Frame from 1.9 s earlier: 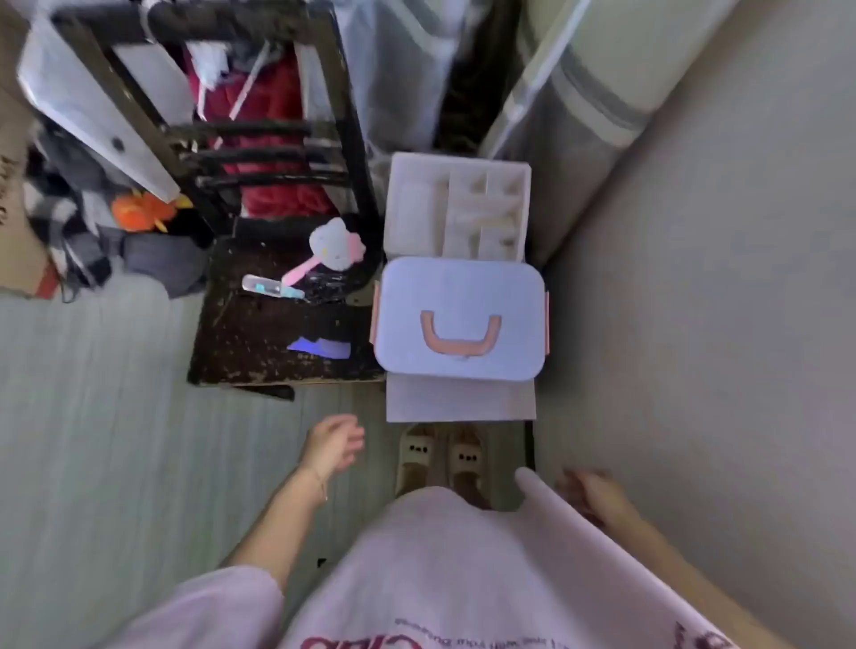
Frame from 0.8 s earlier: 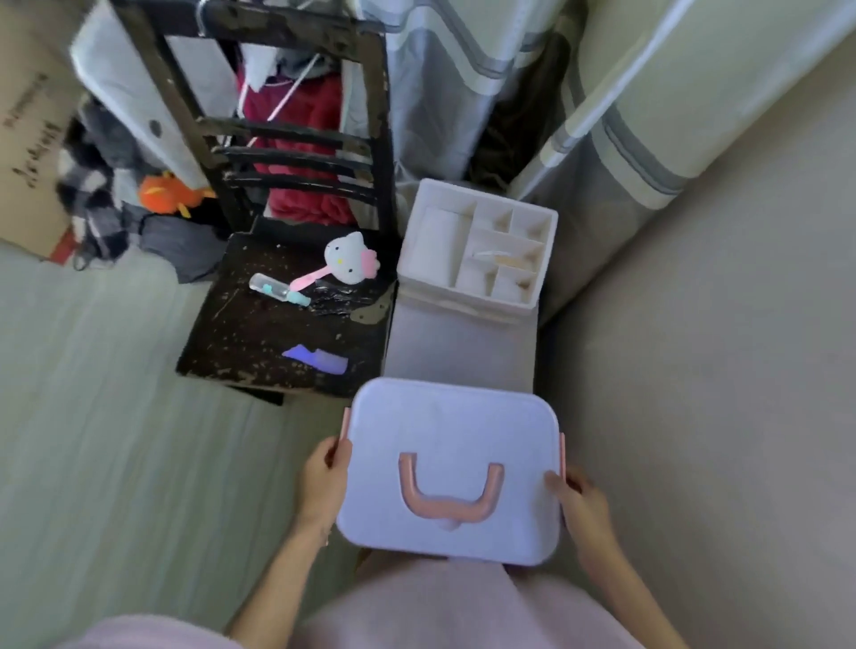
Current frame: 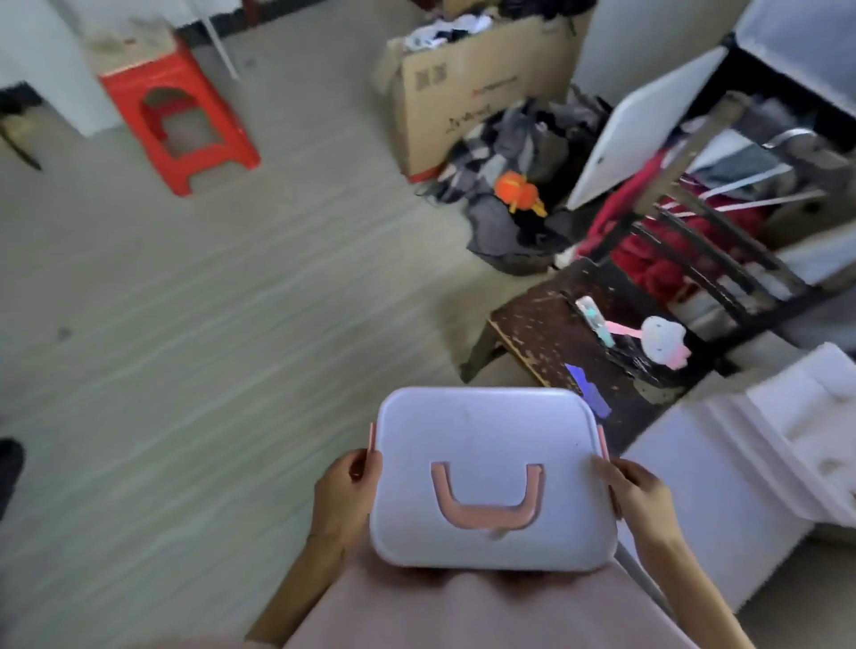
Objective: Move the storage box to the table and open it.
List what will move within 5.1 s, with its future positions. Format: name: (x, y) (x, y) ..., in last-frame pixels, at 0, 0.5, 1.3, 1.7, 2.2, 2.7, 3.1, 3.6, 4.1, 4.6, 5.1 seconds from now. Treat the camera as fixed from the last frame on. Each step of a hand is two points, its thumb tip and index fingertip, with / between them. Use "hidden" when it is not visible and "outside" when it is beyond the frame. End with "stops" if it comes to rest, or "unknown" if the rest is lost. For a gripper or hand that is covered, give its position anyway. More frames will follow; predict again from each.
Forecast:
pink storage box: (492, 482) (299, 364) (51, 241) outside outside outside outside outside outside outside outside
white lid with pink handle: (492, 476) (278, 351) outside outside outside outside outside outside outside outside outside
left hand: (376, 451)/(383, 458) (181, 399)/(193, 397) outside outside outside outside outside outside outside outside outside
right hand: (593, 462)/(593, 482) (383, 307)/(387, 315) (112, 177)/(117, 186) (13, 127)/(14, 134) outside outside outside outside outside outside outside

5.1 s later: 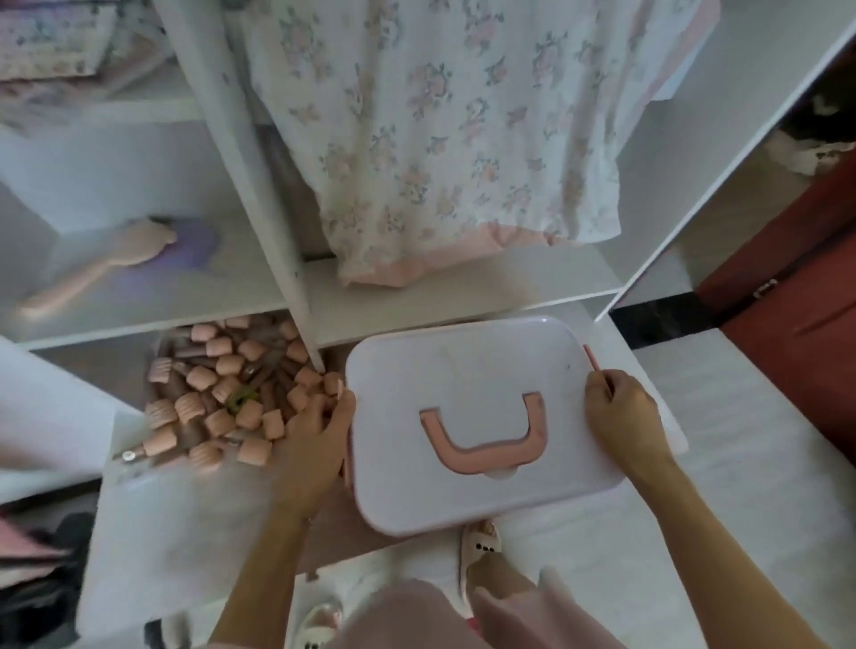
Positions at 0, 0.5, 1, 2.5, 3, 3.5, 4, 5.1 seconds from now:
pink storage box: (481, 435) (484, 445) (489, 466) (468, 514) stops
white lid with pink handle: (481, 419) (479, 386) (474, 357) (449, 410) (443, 407) (451, 343) (497, 299) (528, 268)
clear organizer tray with nail tools: hidden hidden (492, 443) (457, 456) stops
left hand: (350, 388)/(353, 403) (361, 377)/(367, 387) (374, 388)/(380, 403) (451, 455)/(439, 408) (434, 457)/(416, 426) (408, 448)/(374, 409) (413, 297)/(433, 296) (460, 323)/(446, 349)
right hand: (594, 374)/(587, 399) (584, 325)/(568, 323) (587, 342)/(571, 340) (488, 470)/(461, 404) (450, 442)/(451, 435) (486, 295)/(491, 335) (526, 322)/(507, 322) (549, 299)/(531, 282)

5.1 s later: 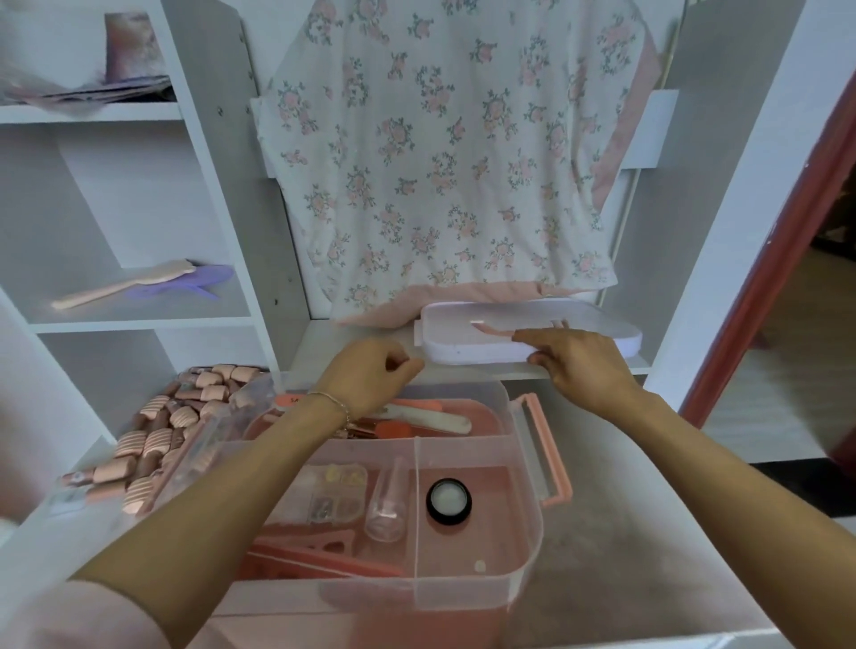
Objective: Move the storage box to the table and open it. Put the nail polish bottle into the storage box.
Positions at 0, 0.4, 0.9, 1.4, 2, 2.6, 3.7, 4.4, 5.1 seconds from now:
clear organizer tray with nail tools: (368, 488) (368, 488) (368, 488) (349, 497) (371, 512) (370, 496) (366, 524) (380, 512) (359, 524)
left hand: (418, 355)/(399, 384) (431, 372)/(421, 384) (434, 349)/(426, 365) (557, 450)/(517, 484) (541, 450)/(525, 497) (541, 401)/(511, 457) (190, 556)/(186, 507) (250, 538)/(270, 529) (241, 561)/(253, 531)
right hand: (534, 348)/(513, 329) (530, 375)/(511, 352) (529, 388)/(515, 410) (536, 395)/(526, 388) (525, 559)/(531, 464) (566, 492)/(575, 453) (253, 581)/(270, 628) (228, 435)/(261, 480) (209, 451)/(264, 488)

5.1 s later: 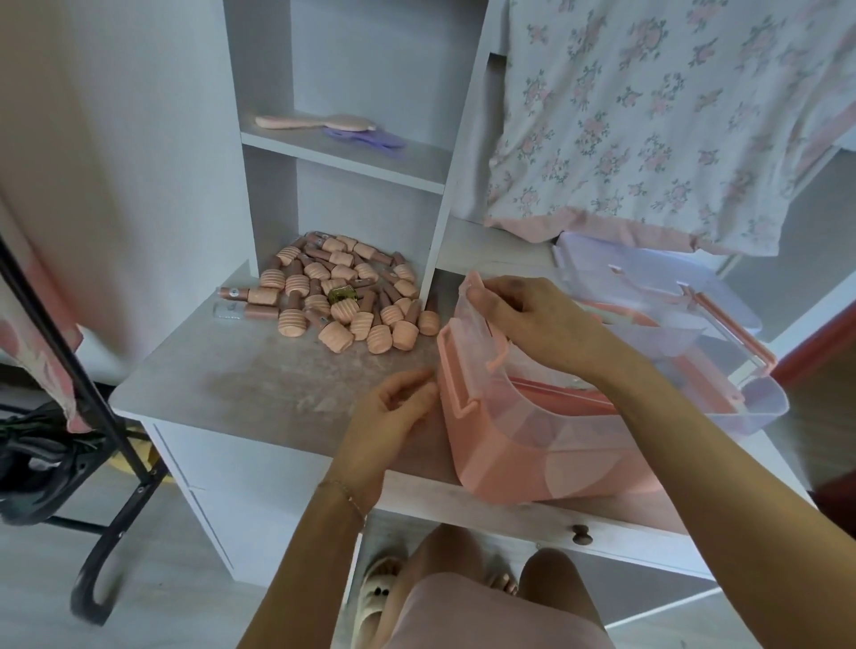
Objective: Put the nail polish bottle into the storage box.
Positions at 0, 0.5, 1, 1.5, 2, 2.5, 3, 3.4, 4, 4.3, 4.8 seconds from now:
pink storage box: (555, 455) (555, 455) (555, 455) (555, 455) (555, 455) (555, 455) (552, 418) (529, 432) (533, 444) (495, 447) (465, 418)
clear organizer tray with nail tools: (615, 364) (584, 369) (536, 372) (558, 300) (601, 317) (609, 312) (616, 303) (619, 303) (627, 302) stops
left hand: (434, 385)/(438, 367) (534, 339)/(496, 281) (471, 308)/(468, 265) (544, 200)/(528, 166) (594, 227)/(599, 213) (596, 220)/(583, 207) (540, 308)/(537, 307) (532, 316)/(530, 317) (461, 311)/(490, 309) (416, 317)/(427, 321) (299, 302)/(287, 291)
right hand: (466, 277)/(506, 321) (569, 325)/(555, 322) (567, 316)/(541, 320) (614, 234)/(586, 241) (649, 249)/(622, 255) (616, 269)/(606, 274) (663, 299)/(634, 297) (643, 300)/(627, 293) (521, 309)/(506, 285) (458, 318)/(448, 319) (371, 286)/(364, 277)

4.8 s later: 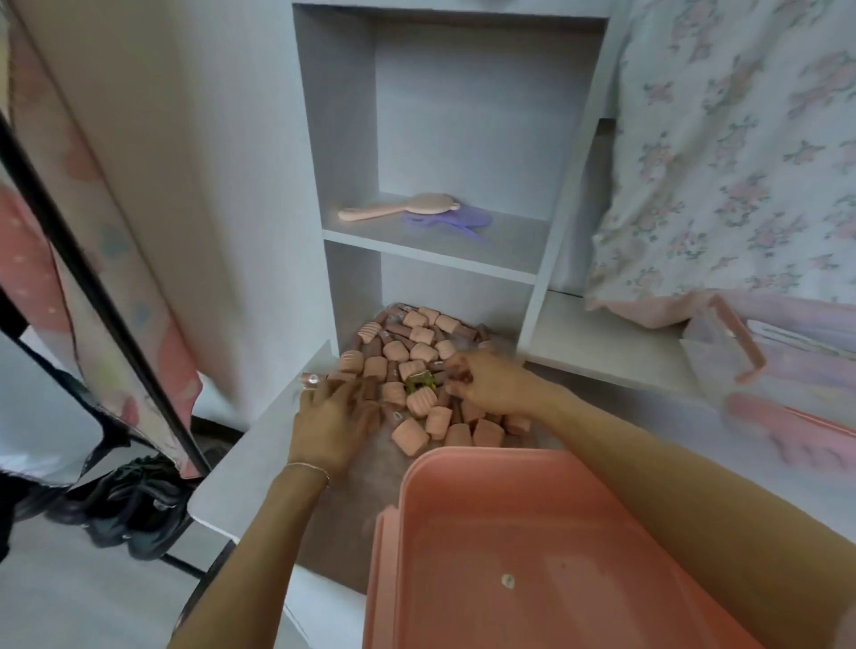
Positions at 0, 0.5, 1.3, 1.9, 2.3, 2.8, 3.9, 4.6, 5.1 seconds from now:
pink storage box: (548, 562) (548, 562) (548, 562) (548, 562) (601, 601) (563, 559) (582, 610) (572, 566) (575, 559)
pink ribbed nail polish bottle: (439, 419) (439, 419) (421, 432) (464, 356) (462, 547) (425, 497) (424, 484) stops
pink ribbed nail polish bottle: (361, 413) (355, 411) (347, 410) (330, 406) (386, 479) (367, 421) (454, 479) (449, 541) (431, 527)
left hand: (370, 398)/(360, 382) (366, 420)/(350, 400) (359, 419)/(345, 398) (347, 407)/(350, 393) (415, 464)/(411, 461) (388, 423)/(386, 394) (436, 466)/(443, 429) (386, 459)/(407, 437) (385, 459)/(404, 437)
right hand: (446, 384)/(440, 370) (431, 410)/(436, 386) (432, 428)/(424, 416) (463, 336)/(461, 320) (456, 534)/(462, 530) (430, 498)/(434, 501) (451, 421)/(459, 424) (455, 549)/(469, 543) (438, 542)/(433, 538)

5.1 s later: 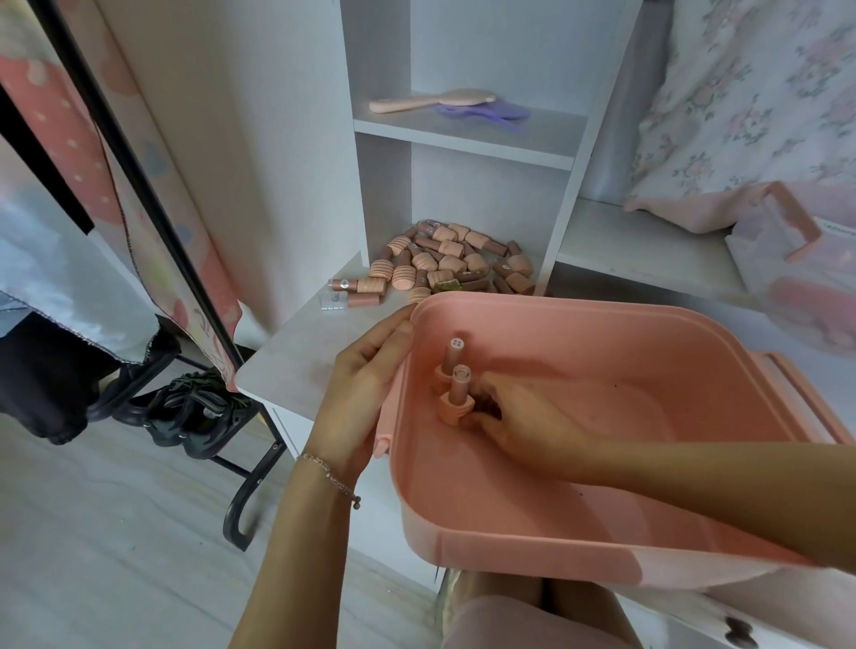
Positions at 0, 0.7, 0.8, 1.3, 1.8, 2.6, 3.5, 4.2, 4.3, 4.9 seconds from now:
yellow nail polish bottle: (448, 285) (448, 285) (448, 285) (448, 285) (448, 285) (451, 293) (473, 248) (495, 431) (498, 433) (449, 419)
clear nail polish bottle with pink cap: (346, 301) (346, 301) (346, 301) (346, 301) (346, 301) (347, 307) (338, 262) (432, 278) stops
left hand: (414, 321)/(434, 303) (415, 324)/(433, 305) (413, 325)/(431, 305) (414, 325)/(433, 306) (409, 315)/(422, 301) (348, 304)/(332, 279) (360, 263)/(340, 252) (458, 288)/(434, 265) stops
right hand: (462, 417)/(458, 410) (455, 406)/(461, 404) (456, 406)/(464, 405) (457, 403)/(469, 410) (489, 287)/(488, 297) (464, 287)/(475, 288) (476, 215)/(487, 225) (480, 419)/(475, 397) (488, 418)/(477, 397) (449, 400)/(442, 388)

